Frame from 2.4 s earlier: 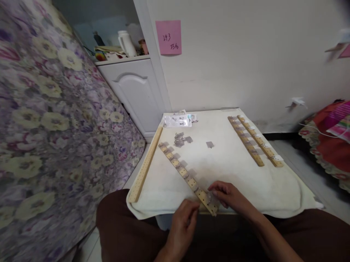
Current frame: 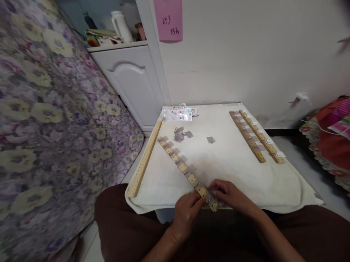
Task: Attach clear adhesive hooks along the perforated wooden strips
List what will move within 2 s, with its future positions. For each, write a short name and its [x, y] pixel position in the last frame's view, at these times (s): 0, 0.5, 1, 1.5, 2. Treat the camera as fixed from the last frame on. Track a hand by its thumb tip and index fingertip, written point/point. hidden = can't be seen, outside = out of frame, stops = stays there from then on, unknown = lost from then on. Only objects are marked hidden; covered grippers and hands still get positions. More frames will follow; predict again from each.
left hand: [202, 205]/[208, 200] [202, 204]/[206, 201] [202, 203]/[205, 201] [198, 203]/[203, 200] [189, 199]/[193, 197]
right hand: [212, 192]/[211, 194] [211, 197]/[211, 194] [211, 196]/[211, 188] [221, 205]/[222, 206] [215, 208]/[214, 203]

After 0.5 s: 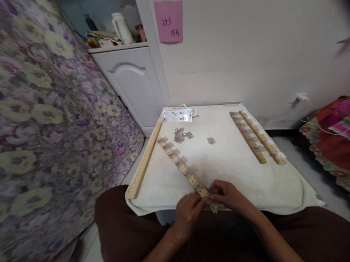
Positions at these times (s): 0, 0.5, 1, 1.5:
left hand: [203, 205]/[207, 203] [203, 204]/[205, 202] [199, 204]/[204, 201] [190, 201]/[194, 199]
right hand: [212, 198]/[212, 195] [211, 197]/[212, 190] [222, 206]/[223, 207] [216, 210]/[215, 205]

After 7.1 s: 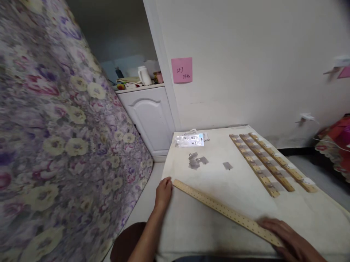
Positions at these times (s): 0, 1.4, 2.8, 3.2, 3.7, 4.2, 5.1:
perforated wooden strip: [221, 209] [212, 213] stops
clear adhesive hook: [227, 166] [225, 164] [183, 196] [177, 193] stops
left hand: [170, 183]/[172, 180] [171, 192]/[173, 189] [183, 201]/[179, 195] [176, 200]/[172, 196] [174, 201]/[175, 199] [181, 209]/[179, 197] [183, 208]/[181, 198]
right hand: [275, 247]/[259, 227] [231, 168]/[227, 165] [187, 193]/[188, 190] [181, 188]/[180, 186] [182, 190]/[180, 186] stops

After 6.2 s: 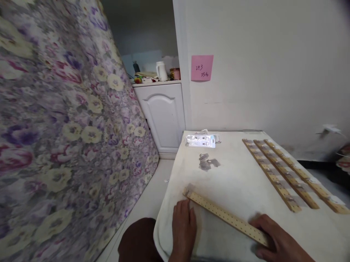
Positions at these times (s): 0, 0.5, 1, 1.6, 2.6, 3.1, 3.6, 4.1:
perforated wooden strip: [226, 217] [218, 206] [210, 205] [204, 197] stops
clear adhesive hook: [189, 191] [190, 177] [187, 174] stops
clear adhesive hook: [215, 163] [215, 163] [215, 163] [215, 162] [198, 187] [195, 186] [196, 185] [193, 182]
left hand: [192, 209]/[192, 203] [191, 208]/[191, 201] [193, 189]/[193, 194] [194, 190]/[194, 195] [197, 188]/[197, 185] [196, 187]/[196, 185] [192, 189]/[194, 186] [186, 194]/[191, 191]
right hand: [261, 246]/[251, 229] [250, 238]/[247, 234] [232, 212]/[232, 213] [219, 164]/[220, 167] [204, 185]/[202, 186] [207, 187]/[198, 187] [200, 183]/[200, 180] [197, 180]/[197, 179]

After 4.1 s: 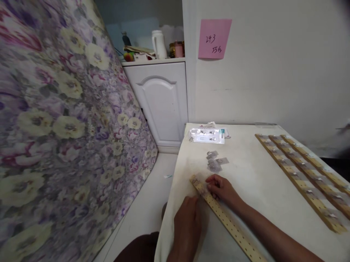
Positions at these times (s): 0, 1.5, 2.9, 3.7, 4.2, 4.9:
clear adhesive hook: hidden [216, 166] [216, 166] [216, 166] [222, 171] [223, 206]
left hand: [196, 206]/[201, 201] [198, 215]/[202, 198] [199, 213]/[204, 197] [199, 214]/[204, 206] [205, 214]/[210, 210] [208, 227]/[213, 213]
right hand: [208, 187]/[207, 184] [210, 186]/[208, 184] [209, 188]/[208, 184] [225, 168]/[227, 173] [228, 172]/[231, 175] [226, 203]/[226, 198]

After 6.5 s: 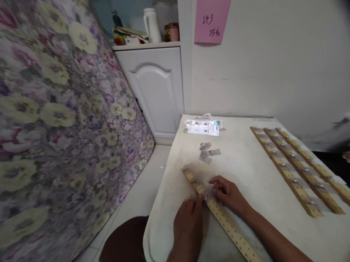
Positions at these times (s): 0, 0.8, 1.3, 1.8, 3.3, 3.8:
clear adhesive hook: [214, 152] [214, 152] [214, 152] [214, 152] [230, 181] [225, 215]
left hand: [196, 211]/[201, 197] [196, 211]/[202, 196] [197, 210]/[202, 196] [197, 209]/[203, 198] [194, 214]/[199, 205] [210, 244]/[217, 221]
right hand: [214, 191]/[211, 185] [214, 191]/[211, 187] [211, 193]/[211, 187] [209, 195]/[210, 187] [237, 176]/[237, 179] [228, 205]/[228, 203]

